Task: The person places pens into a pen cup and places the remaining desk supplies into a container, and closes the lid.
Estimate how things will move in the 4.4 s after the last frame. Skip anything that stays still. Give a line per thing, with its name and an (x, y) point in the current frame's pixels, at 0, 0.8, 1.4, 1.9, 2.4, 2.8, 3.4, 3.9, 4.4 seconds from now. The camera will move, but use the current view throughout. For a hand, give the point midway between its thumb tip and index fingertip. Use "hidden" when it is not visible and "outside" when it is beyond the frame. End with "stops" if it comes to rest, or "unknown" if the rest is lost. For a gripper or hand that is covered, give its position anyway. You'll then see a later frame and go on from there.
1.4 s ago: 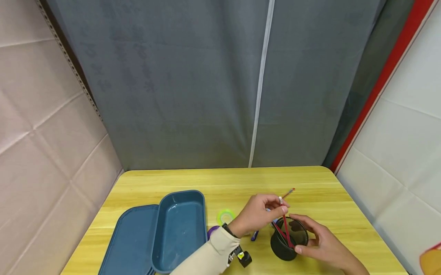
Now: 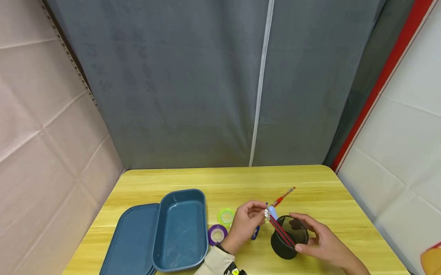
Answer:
blue pen: (258, 228) (258, 228) (260, 219) (259, 219) (259, 219) (260, 221) (257, 218) (256, 218) (258, 215)
left hand: (268, 212) (267, 229) (264, 229) (263, 233) stops

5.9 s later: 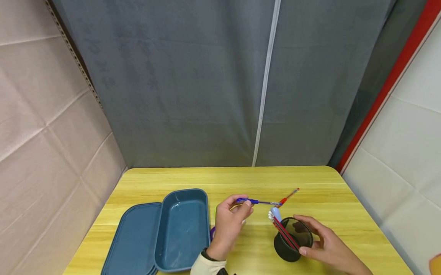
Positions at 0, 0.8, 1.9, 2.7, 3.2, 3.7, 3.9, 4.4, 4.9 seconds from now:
blue pen: (258, 202) (264, 198) (281, 216) (285, 224) stops
left hand: (251, 201) (259, 191) (281, 205) (286, 211) (284, 208) (278, 200) (274, 197) (278, 197) (280, 199)

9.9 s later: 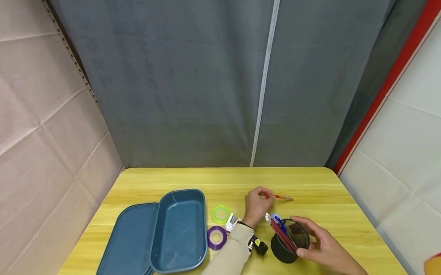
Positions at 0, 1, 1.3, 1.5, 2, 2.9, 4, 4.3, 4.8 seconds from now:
red pen: (276, 196) (272, 189) (270, 188) (273, 189) (279, 202) (283, 218) (285, 227) stops
left hand: (275, 197) (265, 179) (264, 177) (267, 177) (278, 187) (283, 204) (274, 202) (262, 202) (238, 203)
right hand: (296, 233) (295, 232) (295, 232) (296, 231) (296, 232) (297, 231) (297, 231) (297, 229) (293, 219)

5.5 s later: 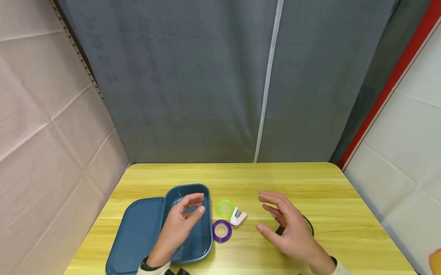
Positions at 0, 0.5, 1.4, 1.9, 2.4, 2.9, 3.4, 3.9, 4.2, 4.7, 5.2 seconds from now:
small white and pink stapler: (238, 217) (238, 217) (238, 217) (239, 216) (239, 218) (239, 219) (242, 218) (241, 213) (238, 210) (227, 208) (214, 208)
left hand: (203, 202) (179, 206) (165, 219) (164, 221) stops
right hand: (259, 213) (236, 217) (232, 214) (233, 218) (233, 220) (233, 223) (235, 224) (236, 216) (233, 214) (220, 212) (207, 211)

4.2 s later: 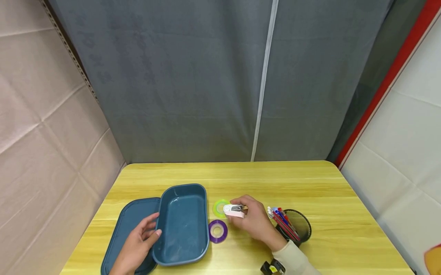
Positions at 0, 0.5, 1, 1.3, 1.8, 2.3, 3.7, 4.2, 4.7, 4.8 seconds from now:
small white and pink stapler: (234, 211) (223, 209) (210, 209) (200, 213) (186, 221) (178, 226) (191, 238) stops
right hand: (229, 214) (217, 212) (203, 212) (193, 216) (178, 225) (170, 230) (173, 224) (184, 219) (203, 216) (206, 217)

